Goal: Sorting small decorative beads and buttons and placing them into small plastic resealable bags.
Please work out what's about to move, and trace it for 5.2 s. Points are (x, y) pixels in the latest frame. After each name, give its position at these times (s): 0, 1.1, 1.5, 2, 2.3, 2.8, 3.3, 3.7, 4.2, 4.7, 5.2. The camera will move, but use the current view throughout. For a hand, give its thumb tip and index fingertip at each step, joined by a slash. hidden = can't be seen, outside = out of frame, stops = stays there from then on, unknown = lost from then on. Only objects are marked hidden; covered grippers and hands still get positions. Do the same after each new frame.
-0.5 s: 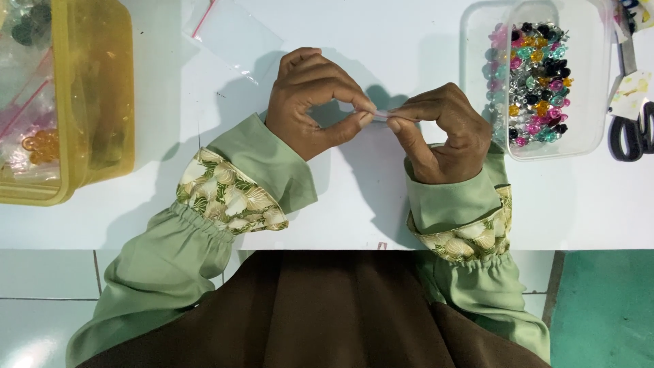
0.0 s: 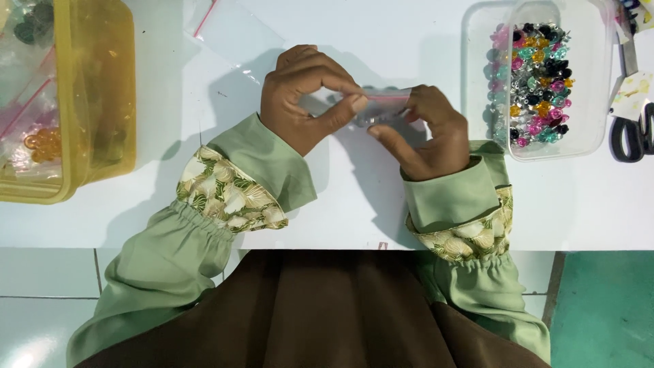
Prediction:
small clear zip bag of silver and dark buttons: (378, 107) (378, 73) (368, 80) (370, 82) (383, 85) (371, 99) (365, 102) (367, 105) (375, 96) (326, 108) (341, 117)
left hand: (365, 96)/(359, 100) (370, 114)/(380, 72) (365, 109)/(368, 72) (353, 97)/(369, 69) (365, 125)/(374, 76) (360, 101)/(361, 82) (355, 90)/(352, 81) (353, 90)/(351, 84) (368, 122)/(363, 72) (284, 73)/(335, 55) (353, 99)/(346, 90)
right hand: (375, 128)/(386, 105) (383, 113)/(388, 94) (373, 120)/(381, 98) (370, 111)/(379, 103) (372, 105)/(383, 111) (374, 100)/(376, 101) (386, 95)/(386, 100) (394, 95)/(391, 95) (412, 87)/(404, 90) (403, 101)/(388, 104) (346, 120)/(362, 78)

